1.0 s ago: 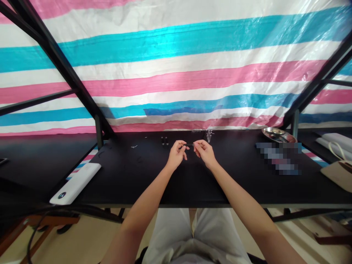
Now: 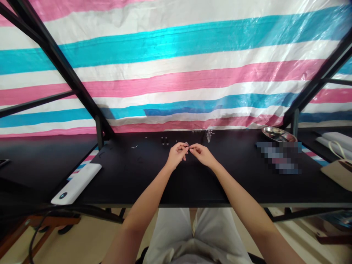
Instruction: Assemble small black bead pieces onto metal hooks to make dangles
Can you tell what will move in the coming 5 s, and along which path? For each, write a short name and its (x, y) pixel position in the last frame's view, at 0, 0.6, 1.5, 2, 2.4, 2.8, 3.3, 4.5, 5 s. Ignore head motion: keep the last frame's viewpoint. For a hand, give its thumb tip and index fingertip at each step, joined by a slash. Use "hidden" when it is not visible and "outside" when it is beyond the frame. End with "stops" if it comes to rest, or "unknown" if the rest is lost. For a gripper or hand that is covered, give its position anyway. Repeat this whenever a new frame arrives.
black tube bead: (187, 147) (198, 146) (202, 139) stops
silver metal pin: (189, 145) (199, 143) (205, 138) (209, 140) stops
black tube bead: (167, 141) (167, 141) (167, 141) (167, 141) (167, 141) (168, 142) (167, 139) (186, 147) (186, 147)
silver metal pin: (168, 144) (168, 144) (168, 144) (168, 144) (168, 144) (169, 144) hidden (192, 147) (192, 147)
left hand: (188, 148)/(187, 147) (190, 150)/(189, 150) (191, 153)/(191, 154) (191, 153)/(191, 155) (189, 153)/(190, 155) (170, 144)/(169, 140) (168, 140)/(167, 137) (188, 148)/(187, 146) (188, 148)/(187, 147)
right hand: (191, 151)/(190, 150) (197, 147)/(198, 148) (203, 142)/(203, 142) (209, 143)/(209, 144) (207, 144)/(209, 144) (207, 146)/(209, 149) (201, 148)/(200, 149) (196, 145)/(195, 146) (196, 145)/(196, 146)

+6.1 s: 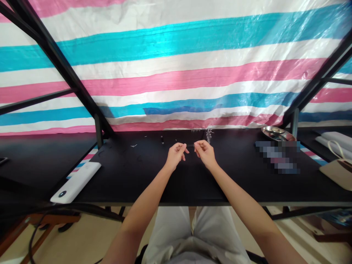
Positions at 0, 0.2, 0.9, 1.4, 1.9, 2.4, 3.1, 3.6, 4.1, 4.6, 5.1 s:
black tube bead: (185, 145) (184, 145) (188, 147) (191, 152) (202, 143) stops
silver metal pin: (192, 145) (192, 145) (191, 146) (193, 152) hidden hidden (210, 143) stops
black tube bead: (162, 140) (162, 140) (162, 140) (162, 140) (162, 140) (162, 140) (162, 140) (162, 140) (162, 140) (163, 141) (185, 149)
silver metal pin: (163, 143) (163, 143) (163, 143) (163, 143) (163, 143) (163, 143) (163, 143) (163, 143) (163, 143) (164, 145) (189, 149)
left hand: (186, 145)/(186, 149) (185, 144)/(184, 151) (189, 147)/(187, 148) (193, 153)/(190, 152) (190, 152)/(189, 154) (190, 152)/(190, 154) (191, 153)/(190, 156) (191, 154)/(190, 157) (173, 145)/(173, 145) (166, 139)/(164, 140) (188, 150)/(186, 148)
right hand: (196, 145)/(195, 145) (196, 145)/(195, 145) (192, 149)/(191, 148) (191, 156)/(193, 158) (201, 144)/(202, 145) (201, 144)/(202, 145) (210, 145)/(210, 145) (207, 146)/(210, 146) (207, 147)/(211, 151) (205, 146)/(206, 149) (191, 150)/(190, 148)

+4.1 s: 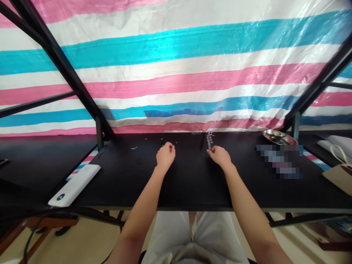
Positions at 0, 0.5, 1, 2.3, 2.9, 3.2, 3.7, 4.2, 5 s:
black tube bead: (162, 142) (163, 144) (186, 152) (186, 151) (183, 150) (185, 151) (184, 150) (197, 147) (201, 149)
silver metal pin: (163, 145) (164, 147) (190, 152) (191, 151) (193, 150) (190, 154) (190, 156) (214, 149) (212, 148)
left hand: (174, 147)/(173, 148) (167, 141)/(164, 143) (189, 153)/(187, 151) (188, 151)/(186, 149) (185, 149)/(183, 148) (188, 152)/(188, 150) (187, 151)/(186, 150) (200, 149)/(197, 149) (203, 150)/(201, 149)
right hand: (208, 151)/(212, 154) (206, 149)/(207, 152) (192, 153)/(190, 151) (195, 149)/(195, 151) (196, 148)/(196, 151) (191, 154)/(191, 154) (190, 158)/(189, 159) (213, 151)/(213, 151) (211, 150)/(212, 150)

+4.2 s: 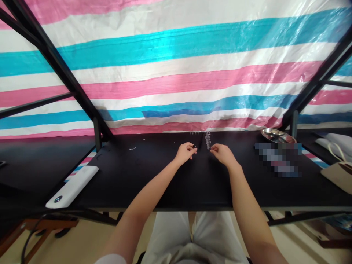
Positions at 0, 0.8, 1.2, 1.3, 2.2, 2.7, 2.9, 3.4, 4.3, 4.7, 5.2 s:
black tube bead: (194, 147) (199, 149) (200, 150) (200, 150) (200, 150) (200, 150) (199, 149) (190, 151) (183, 148) (184, 150) (187, 150)
silver metal pin: (211, 149) (210, 148) (209, 150) (209, 150) (209, 151) (209, 150) (209, 150) (209, 149) (190, 150) stops
left hand: (197, 149)/(195, 149) (201, 150)/(199, 149) (198, 153)/(194, 150) (194, 154)/(190, 152) (196, 157)/(194, 146) (201, 154)/(200, 143) (201, 151)/(200, 144) (193, 151)/(194, 150) (183, 150)/(183, 148) (184, 150)/(183, 149) (186, 152)/(185, 150)
right hand: (211, 151)/(210, 151) (208, 150)/(210, 150) (208, 152)/(210, 152) (209, 153)/(211, 152) (208, 154)/(211, 152) (208, 153)/(210, 152) (209, 152)/(211, 152) (207, 151)/(210, 152) (195, 156)/(193, 154) (195, 154)/(194, 152) (194, 154)/(191, 148)

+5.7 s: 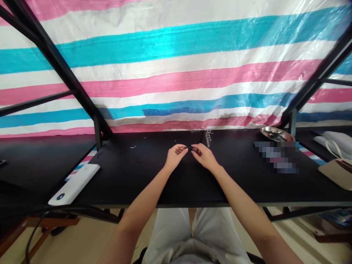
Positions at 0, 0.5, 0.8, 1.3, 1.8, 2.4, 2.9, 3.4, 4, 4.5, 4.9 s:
black tube bead: (201, 143) (201, 143) (201, 143) (201, 143) (201, 143) (200, 143) (190, 147) (185, 147) (188, 148) stops
silver metal pin: (208, 144) (208, 144) (208, 144) (208, 144) (208, 144) (209, 143) (209, 146) (193, 148) (194, 151) (193, 149) (192, 148)
black tube bead: (187, 147) (174, 147) (159, 143) stops
silver metal pin: (186, 147) (175, 148) (160, 145) stops
left hand: (188, 150)/(186, 148) (178, 149)/(177, 149) (163, 146)/(161, 146) (163, 147)/(159, 146) (190, 154)/(190, 146) (201, 146)/(201, 144) (191, 149)/(191, 148) (186, 148)/(185, 147) (189, 151)/(188, 149) stops
right hand: (194, 152)/(191, 147) (195, 153)/(191, 146) (193, 154)/(189, 149) (195, 152)/(191, 149) (213, 149)/(215, 145) (207, 147)/(210, 146) (208, 148)/(209, 149) (197, 153)/(197, 154) (199, 154)/(199, 154) (196, 151)/(195, 151) (194, 151)/(193, 147)

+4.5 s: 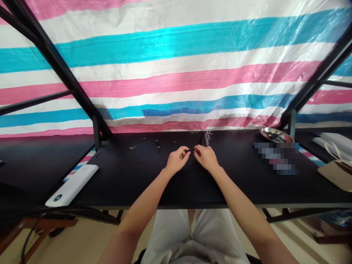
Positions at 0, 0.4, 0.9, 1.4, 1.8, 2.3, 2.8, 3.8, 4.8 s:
black tube bead: (188, 151) (188, 151) (185, 148) (187, 148) (171, 142) (161, 145) stops
silver metal pin: (193, 150) (192, 149) (189, 149) (186, 145) (171, 139) (161, 141) (162, 142) (162, 147) (162, 148)
left hand: (189, 154)/(189, 151) (189, 154)/(188, 151) (188, 150)/(184, 147) (190, 152)/(188, 152) (174, 144)/(171, 145) (163, 147)/(162, 148) (164, 146)/(162, 146) (164, 148)/(162, 148) (164, 149)/(162, 150)
right hand: (196, 152)/(195, 151) (194, 152)/(192, 148) (191, 153)/(189, 150) (190, 154)/(187, 148) (192, 153)/(189, 146) (191, 156)/(186, 154) (191, 156)/(187, 155) (191, 156)/(187, 155) (193, 153)/(190, 152)

